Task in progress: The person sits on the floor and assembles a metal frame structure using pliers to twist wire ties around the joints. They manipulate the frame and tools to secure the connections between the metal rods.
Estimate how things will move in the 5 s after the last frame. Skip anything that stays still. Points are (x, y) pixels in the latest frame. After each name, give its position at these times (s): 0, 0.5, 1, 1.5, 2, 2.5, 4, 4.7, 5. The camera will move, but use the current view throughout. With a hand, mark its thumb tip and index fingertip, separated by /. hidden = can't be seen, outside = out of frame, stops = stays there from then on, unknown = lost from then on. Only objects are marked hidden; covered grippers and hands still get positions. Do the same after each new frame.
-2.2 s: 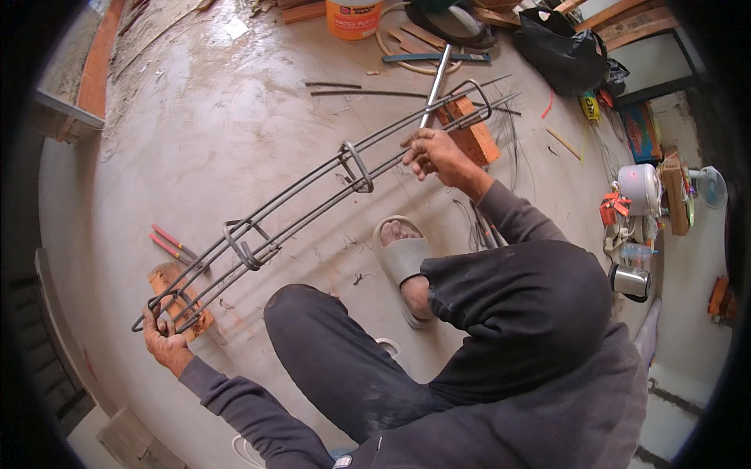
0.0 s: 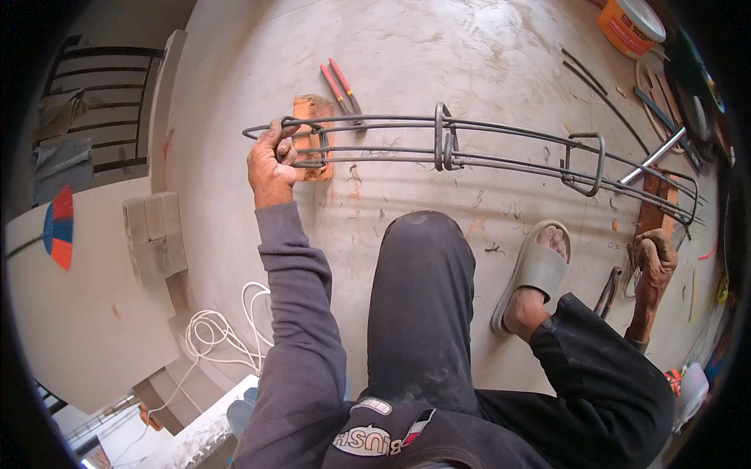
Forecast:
rebar cage frame: (469, 144) (465, 140) (459, 149) (444, 142) (450, 135) (463, 135) (464, 128) (443, 139) (441, 140)
bent tie wire bundle: (631, 267) (622, 193) (397, 184) (418, 111) (376, 167) (502, 186) (332, 143) (300, 184) (291, 182)
left hand: (274, 119)/(279, 120) (282, 118)/(285, 121) (291, 113)/(293, 117) (292, 113)/(293, 122) (295, 107)/(297, 116) (292, 110)/(294, 115) (293, 115)/(297, 121) (265, 126)/(298, 122) (265, 135)/(291, 125)
right hand: (646, 241)/(643, 245) (618, 118)/(617, 122) (353, 135)/(358, 140) (358, 87)/(374, 100) (319, 109)/(326, 127) (442, 102)/(447, 115) (308, 104)/(310, 108) (288, 127)/(293, 133) (283, 127)/(284, 131)

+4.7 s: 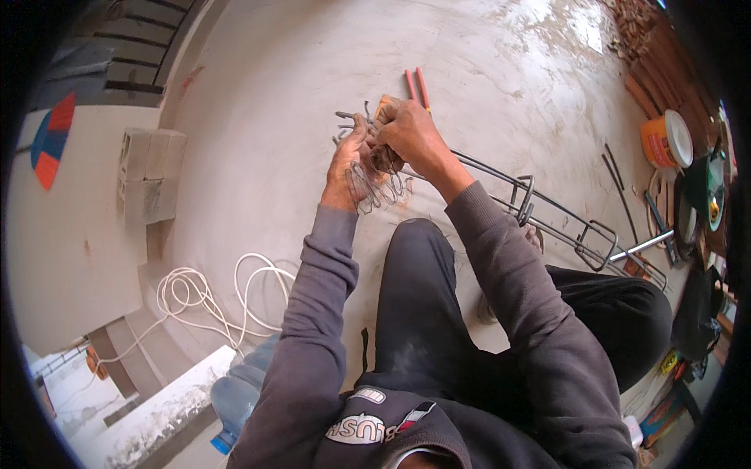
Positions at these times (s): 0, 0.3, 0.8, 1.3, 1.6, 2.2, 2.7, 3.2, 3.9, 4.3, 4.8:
bent tie wire bundle: (375, 185) (367, 180) (369, 156) (378, 174) (402, 197) (383, 177) (372, 185) (353, 128) (338, 175) (352, 182) (338, 185)
left hand: (359, 115)/(389, 124) (360, 126)/(382, 125) (344, 122)/(383, 120) (387, 136)/(387, 124) (366, 122)/(383, 123) (383, 137)/(384, 130) (384, 136)/(388, 130) (356, 139)/(360, 132) (372, 156)/(376, 151) (382, 136)/(384, 138) (384, 128)/(386, 135)
right hand: (385, 128)/(385, 134) (376, 124)/(374, 128) (391, 113)/(386, 111) (407, 88)/(402, 87) (388, 107)/(385, 109) (384, 121)/(387, 125) (401, 125)/(389, 118) (405, 121)/(392, 117) (402, 120)/(390, 117) (395, 119)/(393, 108) (398, 116)/(391, 108)

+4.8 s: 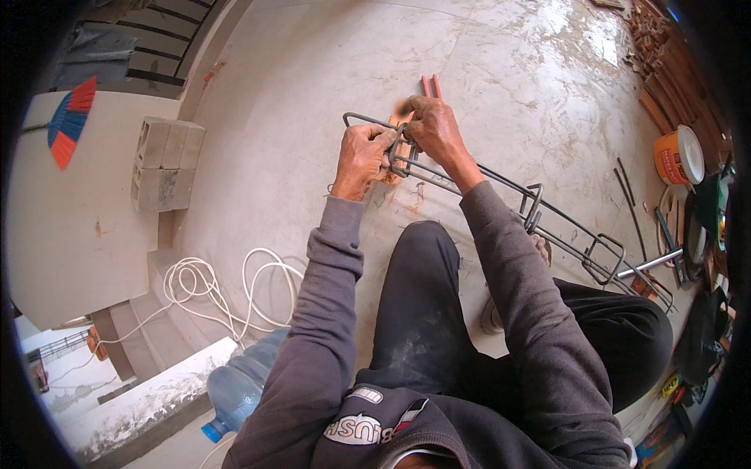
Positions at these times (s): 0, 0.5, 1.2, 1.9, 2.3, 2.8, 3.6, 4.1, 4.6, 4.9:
bent tie wire bundle: (350, 185) (348, 181) (345, 174) (372, 188) (349, 182) (345, 182) (351, 173) (348, 186) (411, 185) (445, 163)
left hand: (397, 133)/(400, 140) (388, 143)/(385, 140) (390, 130)/(380, 141) (400, 143)/(398, 142) (381, 107)/(384, 106) (394, 132)/(399, 125) (400, 130)/(407, 120) (402, 130)/(400, 123) (402, 129)/(409, 117) (405, 130)/(408, 120)
right hand: (412, 121)/(405, 113) (412, 121)/(406, 113) (411, 122)/(404, 120) (403, 124)/(400, 118) (404, 119)/(402, 120) (405, 116)/(404, 117) (422, 106)/(416, 108) (389, 146)/(381, 148) (407, 134)/(402, 129) (419, 119)/(417, 120)

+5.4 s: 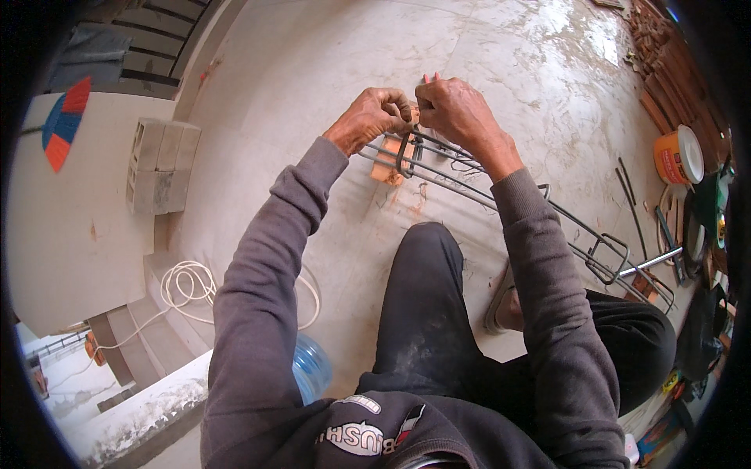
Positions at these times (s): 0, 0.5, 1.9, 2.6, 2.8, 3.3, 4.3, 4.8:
rebar cage frame: (541, 204) (534, 203) (534, 207) (534, 209) (532, 208) (531, 207) (493, 198) (491, 190)
bent tie wire bundle: (455, 157) (448, 151) (470, 141) (470, 141) (470, 141) (458, 146) (433, 156) (435, 136)
right hand: (430, 112)/(433, 110) (424, 117)/(432, 113) (382, 237)/(384, 235) (431, 168)/(433, 136) (424, 168)/(420, 145) (405, 164)/(410, 162) (400, 109)/(407, 111) (426, 91)/(430, 92)

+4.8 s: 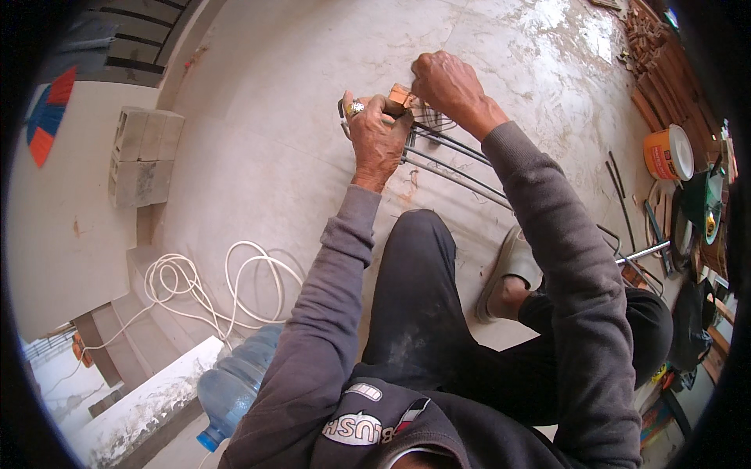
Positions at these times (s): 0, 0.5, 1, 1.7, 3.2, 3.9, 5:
rebar cage frame: (487, 178) (484, 187) (488, 185) (502, 187) (531, 200) (525, 197) (520, 199)
bent tie wire bundle: (432, 122) (428, 172) (401, 129) (392, 86) stops
dark-handled pincer pliers: hidden hidden hidden hidden hidden (528, 79) (441, 71)
left hand: (413, 116)/(402, 114) (409, 115)/(396, 116) (420, 118)/(402, 116) (408, 111)/(400, 114) (393, 117)/(386, 112) (410, 123)/(400, 106) (425, 123)/(407, 99)
right hand: (423, 76)/(427, 78) (421, 121)/(424, 121) (408, 120)/(407, 113) (413, 89)/(412, 102) (616, 340)/(626, 330) (588, 92)/(553, 54) (478, 53)/(424, 38)

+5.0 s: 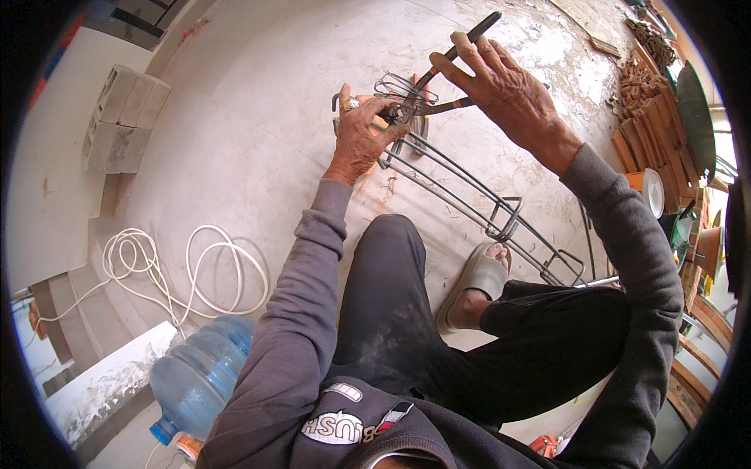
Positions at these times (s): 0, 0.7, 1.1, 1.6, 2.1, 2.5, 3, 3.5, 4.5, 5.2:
bent tie wire bundle: (402, 91) (402, 91) (402, 91) (401, 101) (437, 96) (455, 119) hidden hidden (437, 158) (465, 161)
dark-handled pincer pliers: (444, 87) (441, 87) (446, 96) (442, 96) (451, 134) (452, 149) (464, 145) (452, 112) (469, 137) (465, 120)
left hand: (416, 132)/(402, 107) (407, 130)/(398, 111) (391, 126)/(398, 112) (376, 118)/(386, 114) (379, 115)/(385, 117) (392, 127)/(416, 94) (455, 133)/(461, 90) (419, 146)/(404, 88) (440, 159)/(417, 94) (447, 128)/(456, 97)
right hand: (480, 77)/(436, 52) (470, 64)/(458, 49) (476, 81)/(471, 67) (469, 83)/(469, 75) (490, 153)/(488, 151) (480, 165)/(475, 169) (481, 151)/(487, 137) (493, 107)/(493, 88) (507, 155)/(504, 164) (504, 128)/(501, 101)

